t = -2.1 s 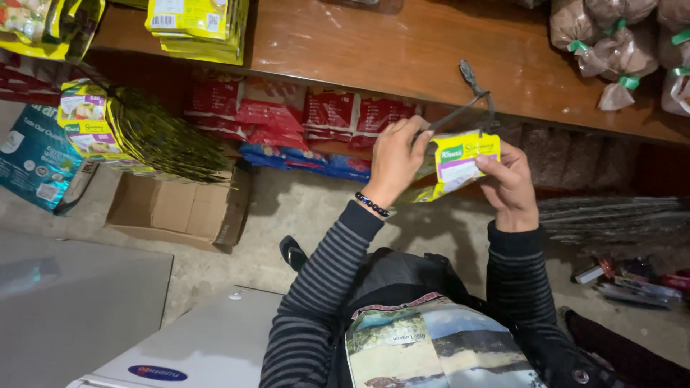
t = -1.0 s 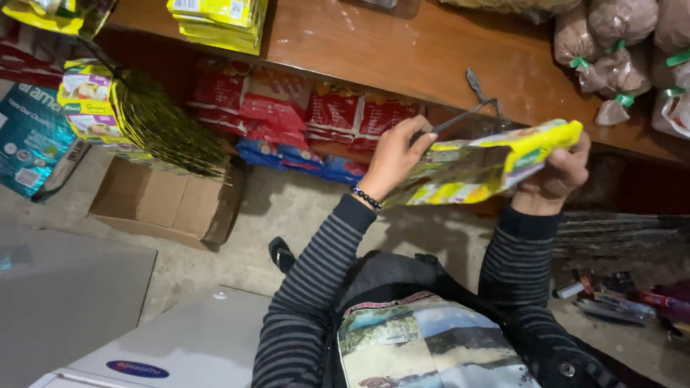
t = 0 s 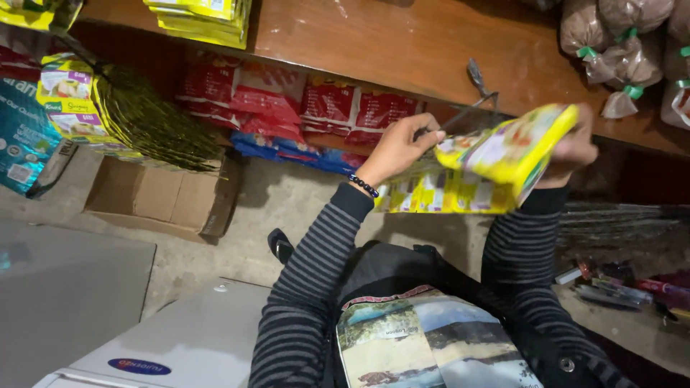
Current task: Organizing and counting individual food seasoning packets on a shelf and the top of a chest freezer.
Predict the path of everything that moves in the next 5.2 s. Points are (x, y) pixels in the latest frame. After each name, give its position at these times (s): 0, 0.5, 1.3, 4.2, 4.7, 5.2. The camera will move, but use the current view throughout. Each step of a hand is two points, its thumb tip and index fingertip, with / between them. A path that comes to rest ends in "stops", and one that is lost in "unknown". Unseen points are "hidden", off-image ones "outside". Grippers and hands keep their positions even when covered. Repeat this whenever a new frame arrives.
strip of yellow Knorr seasoning packets: (512, 151) (546, 150) (566, 158) hidden (554, 244) (450, 247)
left hand: (442, 134)/(435, 137) (441, 130)/(435, 130) (449, 129)/(441, 126) (479, 179)/(477, 142) (434, 216)/(445, 183) (318, 200)/(332, 186)
right hand: (549, 161)/(545, 140) (532, 223)/(518, 209) (502, 292)/(490, 284) unknown

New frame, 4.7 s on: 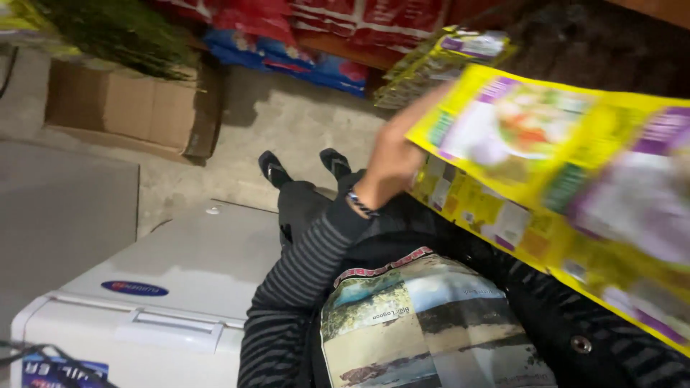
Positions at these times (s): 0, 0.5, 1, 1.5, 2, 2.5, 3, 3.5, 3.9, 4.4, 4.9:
strip of yellow Knorr seasoning packets: (566, 162) (442, 168) (400, 171) (421, 187) (390, 133) (357, 141) (328, 149) (301, 140) (272, 156) (341, 156) (344, 145)
left hand: (427, 135)/(441, 92) (293, 120)/(309, 103) (293, 127)/(289, 111) (308, 139)/(315, 122) (328, 154)/(339, 130) (339, 157)/(318, 129) (271, 160)/(289, 129) (294, 162)/(266, 143) (198, 156)/(165, 153) (277, 152)/(266, 129) (303, 156)/(307, 124)

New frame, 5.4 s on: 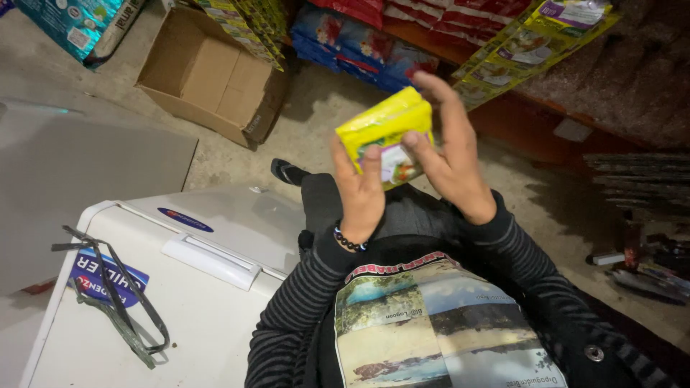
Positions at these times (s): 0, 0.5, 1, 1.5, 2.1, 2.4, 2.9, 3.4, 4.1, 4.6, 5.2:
strip of yellow Knorr seasoning packets: (386, 138) (383, 142) (320, 129) (351, 139) (369, 124) (367, 123) (377, 138) (389, 150) (390, 150) (387, 148) (370, 132)
left hand: (369, 147)/(352, 125) (369, 141)/(356, 122) (248, 119)/(241, 100) (291, 125)/(268, 111) (330, 127)/(335, 103) (361, 131)/(334, 110) (360, 132)/(351, 117) (397, 145)/(368, 118) (400, 147)/(369, 118) (397, 148)/(366, 114) (362, 128)/(343, 117)
right hand: (405, 132)/(427, 80) (408, 103)/(406, 101) (401, 182)/(391, 166) (420, 189)/(413, 167) (388, 121)/(392, 98) (383, 117)/(394, 93) (383, 112)/(395, 86) (382, 131)/(389, 105) (378, 129)/(386, 116) (380, 135)/(382, 122) (387, 131)/(384, 98)

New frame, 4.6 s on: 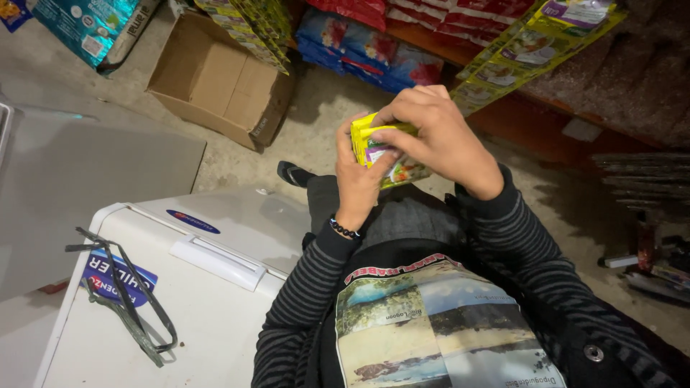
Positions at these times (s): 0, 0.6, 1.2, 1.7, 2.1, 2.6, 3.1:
strip of yellow Knorr seasoning packets: (385, 151) (369, 135) (343, 134) (356, 147) (362, 137) (371, 146) (334, 154)
left hand: (396, 150)/(364, 116) (360, 131)/(342, 120) (324, 122)/(315, 115) (333, 125)/(319, 116) (331, 136)/(336, 119) (345, 135)/(349, 125) (332, 136)/(366, 123)
right hand: (377, 138)/(379, 125) (386, 133)/(382, 100) (397, 166)/(391, 127) (411, 165)/(400, 153) (387, 124)/(394, 124) (383, 134)/(375, 125) (390, 162)/(372, 138)

